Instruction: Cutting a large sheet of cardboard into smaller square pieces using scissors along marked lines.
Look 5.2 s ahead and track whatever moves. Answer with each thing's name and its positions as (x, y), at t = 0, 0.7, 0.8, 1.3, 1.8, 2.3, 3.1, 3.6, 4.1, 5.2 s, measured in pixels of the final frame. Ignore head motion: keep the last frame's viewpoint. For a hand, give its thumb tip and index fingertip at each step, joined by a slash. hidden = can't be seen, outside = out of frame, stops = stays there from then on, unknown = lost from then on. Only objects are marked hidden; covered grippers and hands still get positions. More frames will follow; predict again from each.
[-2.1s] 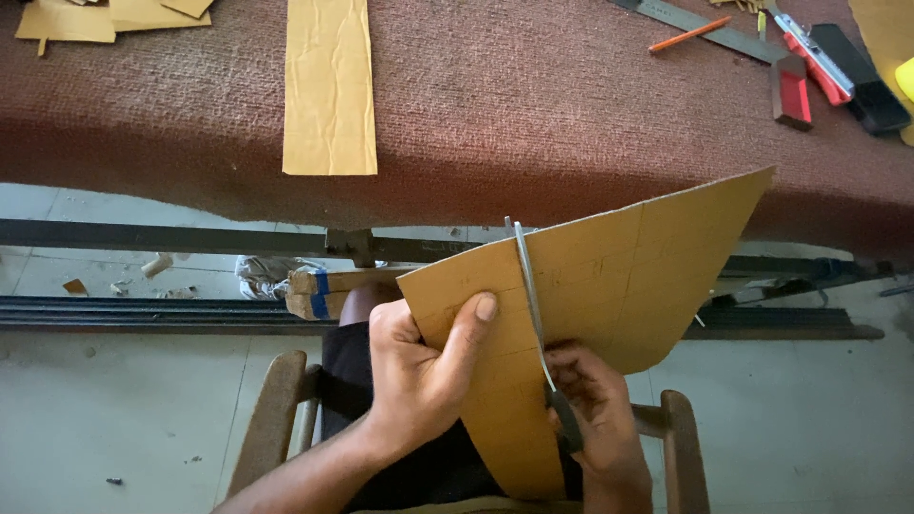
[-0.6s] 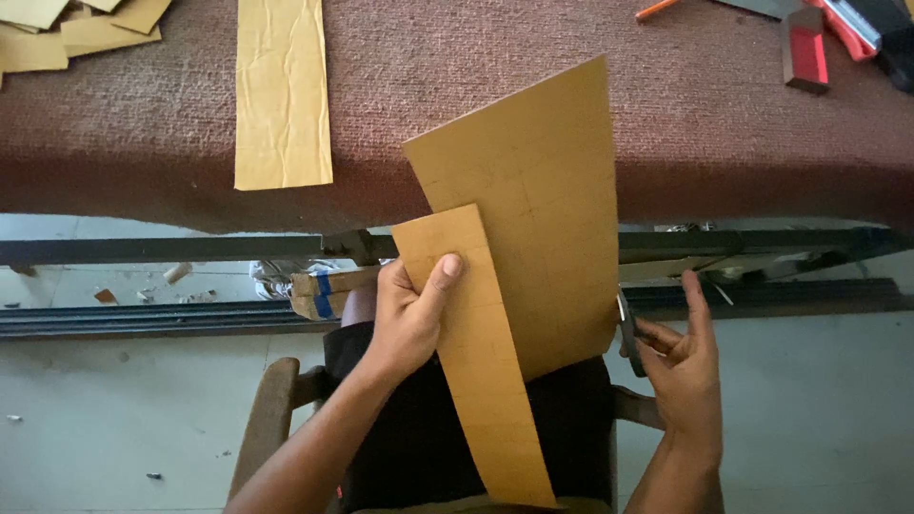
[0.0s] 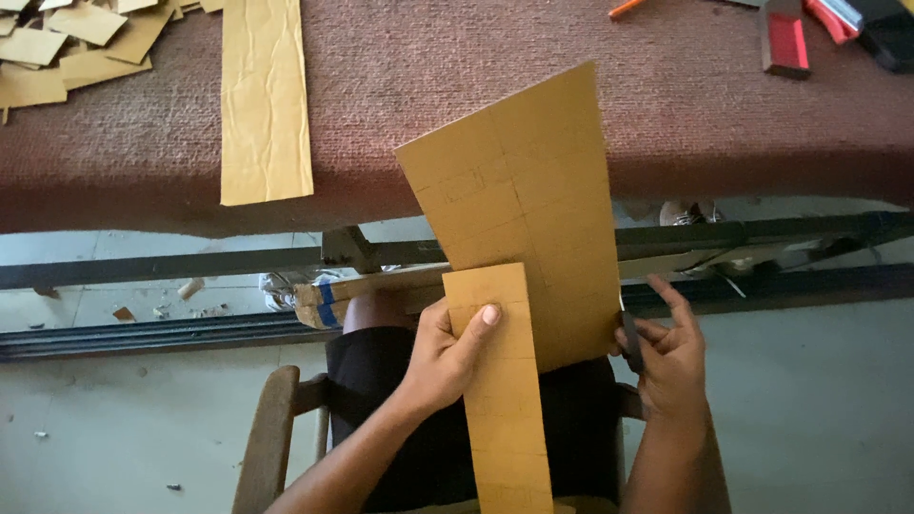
black-handled scissors: (630, 334) (668, 319) (669, 323) (668, 325) (645, 317) (685, 334) (518, 378) (525, 371) (521, 365) (513, 357)
narrow cardboard strip: (503, 393) (348, 100) (359, 144) (366, 130) (310, 97) stops
wide pencil-marked cardboard sheet: (524, 211) (654, 167) (653, 166) (663, 177) (599, 167) (465, 163) (453, 147) (456, 150) (454, 148) (457, 156)
left hand: (501, 308)/(496, 328) (403, 180)/(367, 165) (391, 145)/(356, 109) (393, 260)/(426, 202) (518, 347)/(465, 214) (462, 276)/(466, 257) (475, 301)/(479, 289) (483, 302)/(479, 329) (484, 302)/(479, 340) (478, 297)/(477, 319)
right hand: (621, 334)/(654, 279) (656, 312)/(684, 297) (654, 315)/(682, 300) (652, 320)/(674, 301) (626, 330)/(661, 310) (638, 364)/(681, 331) (506, 408)/(515, 371) (522, 411)/(511, 380) (516, 402)/(506, 372) (503, 399)/(505, 379)

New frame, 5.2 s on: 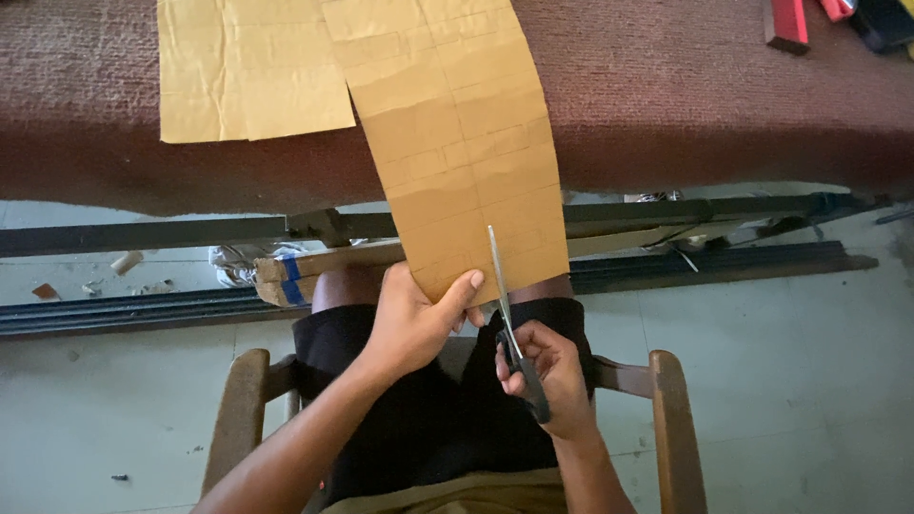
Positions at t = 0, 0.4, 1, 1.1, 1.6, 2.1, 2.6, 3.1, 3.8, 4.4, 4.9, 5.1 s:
wide pencil-marked cardboard sheet: (457, 114) (458, 112) (460, 122) (461, 124) (464, 120) (472, 124) (498, 143) (452, 155) (449, 158) stops
left hand: (478, 273)/(475, 296) (477, 275)/(473, 306) (465, 268)/(468, 281) (465, 267)/(470, 273) (465, 269)/(473, 276) (471, 277)/(476, 285) (492, 299)/(485, 318) (465, 268)/(469, 259) (459, 265)/(460, 255) (462, 269)/(465, 257) (463, 267)/(467, 251) (467, 273)/(470, 260)
right hand: (504, 380)/(500, 358) (496, 378)/(500, 365) (502, 376)/(495, 353) (503, 375)/(495, 354) (496, 379)/(498, 363) (503, 380)/(498, 361) (529, 378)/(505, 348) (514, 387)/(492, 356) (516, 382)/(500, 372) (507, 379)/(500, 367) (524, 381)/(499, 362) (522, 386)/(504, 353)

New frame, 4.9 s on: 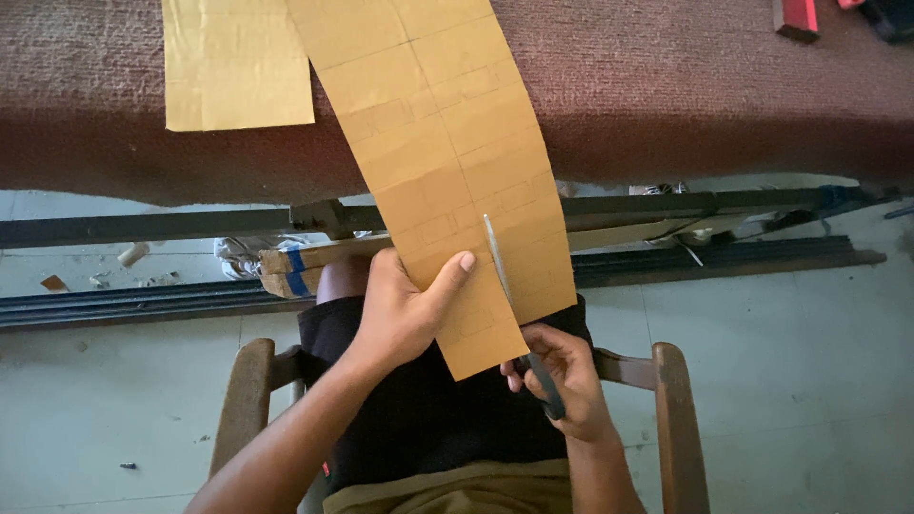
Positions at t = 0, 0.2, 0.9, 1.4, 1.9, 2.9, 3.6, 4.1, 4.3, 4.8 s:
black-handled scissors: (516, 324) (517, 325) (520, 328) (528, 331) (532, 338) (528, 329) (520, 325) (516, 334) (521, 329) (518, 324)
wide pencil-marked cardboard sheet: (456, 151) (457, 153) (449, 155) (456, 159) (464, 163) (482, 174) (477, 174) (473, 180) (485, 186) (481, 183)
left hand: (468, 257)/(472, 241) (472, 263)/(474, 251) (469, 256)/(470, 240) (472, 262)/(474, 241) (479, 267)/(482, 248) (482, 268)/(487, 259) (477, 265)/(483, 268) (465, 256)/(471, 261) (476, 265)/(483, 274) (473, 263)/(478, 272)
right hand: (528, 371)/(503, 352) (526, 376)/(509, 344) (531, 380)/(535, 294) (541, 380)/(528, 337) (549, 405)/(521, 320) (547, 388)/(522, 348) (534, 379)/(519, 357) (532, 392)/(509, 353) (540, 388)/(509, 344) (535, 379)/(512, 355)

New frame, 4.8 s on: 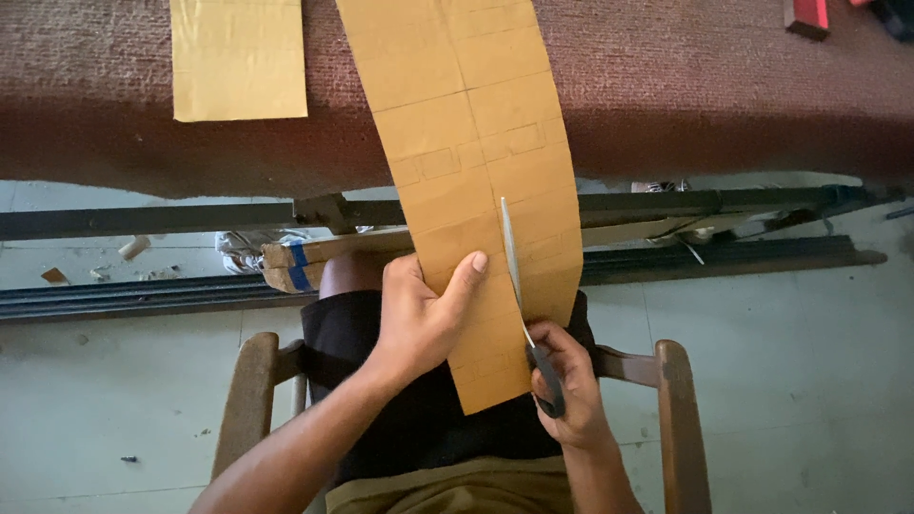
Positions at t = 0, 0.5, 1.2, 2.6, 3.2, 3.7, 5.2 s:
wide pencil-marked cardboard sheet: (488, 178) (470, 187) (475, 191) (476, 199) (493, 205) (493, 205) (467, 221)
left hand: (479, 259)/(484, 268) (467, 244)/(469, 233) (467, 245)/(473, 241) (457, 241)/(452, 275) (478, 258)/(472, 291) (481, 259)/(486, 274) (444, 229)/(449, 231)
right hand: (540, 375)/(517, 351) (536, 381)/(518, 354) (528, 367)/(513, 353) (516, 366)/(505, 355) (538, 360)/(510, 336) (530, 354)/(511, 344) (533, 376)/(508, 351)

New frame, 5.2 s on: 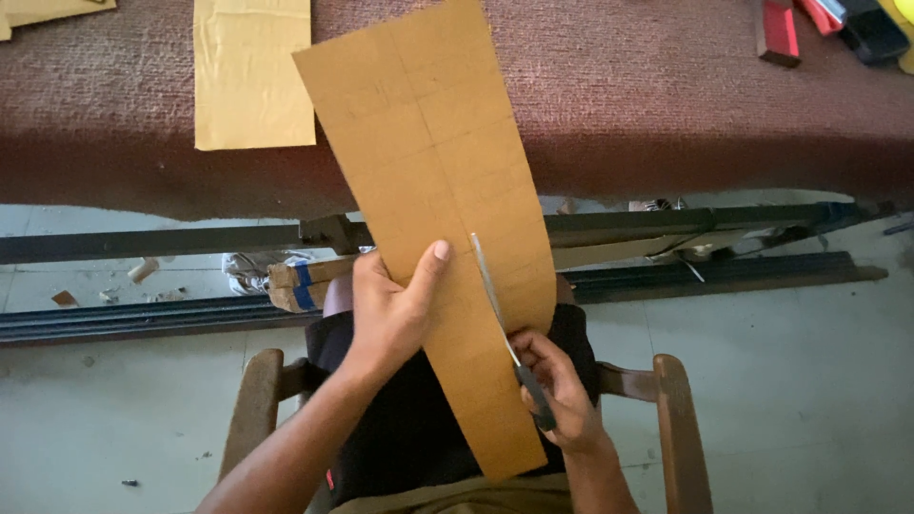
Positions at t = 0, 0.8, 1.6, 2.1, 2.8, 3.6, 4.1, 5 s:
wide pencil-marked cardboard sheet: (463, 238) (470, 235) (478, 251) (475, 248) (487, 263) (476, 267) (488, 286) (471, 285)
left hand: (441, 246)/(447, 248) (455, 259)/(461, 278) (461, 267)/(465, 269) (458, 266)/(448, 300) (468, 277)/(472, 290) (451, 268)/(457, 274) (463, 275)/(457, 308) (439, 270)/(425, 309)

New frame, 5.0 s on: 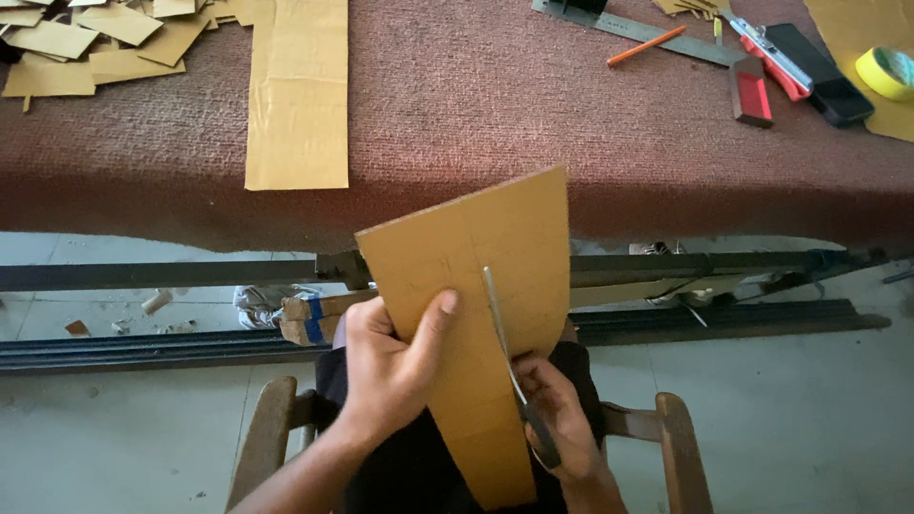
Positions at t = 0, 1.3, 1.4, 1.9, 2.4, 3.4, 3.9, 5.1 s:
black-handled scissors: (513, 374) (512, 353) (511, 352) (511, 348) (534, 348) (538, 342) (545, 337) (547, 334)
wide pencil-marked cardboard sheet: (480, 314) (488, 318) (488, 318) (490, 320) (511, 321) (511, 321) (520, 324) (495, 354)
left hand: (451, 299)/(437, 335) (463, 307)/(445, 350) (465, 307)/(449, 349) (464, 307)/(452, 346) (485, 321)/(497, 335) (488, 329)/(504, 346) (498, 336)/(517, 348) (483, 320)/(513, 313)
right hand: (525, 418)/(503, 384) (528, 401)/(505, 374) (528, 399)/(504, 371) (523, 394)/(503, 372) (547, 402)/(516, 367) (549, 395)/(521, 356) (562, 400)/(524, 358) (563, 397)/(519, 334)

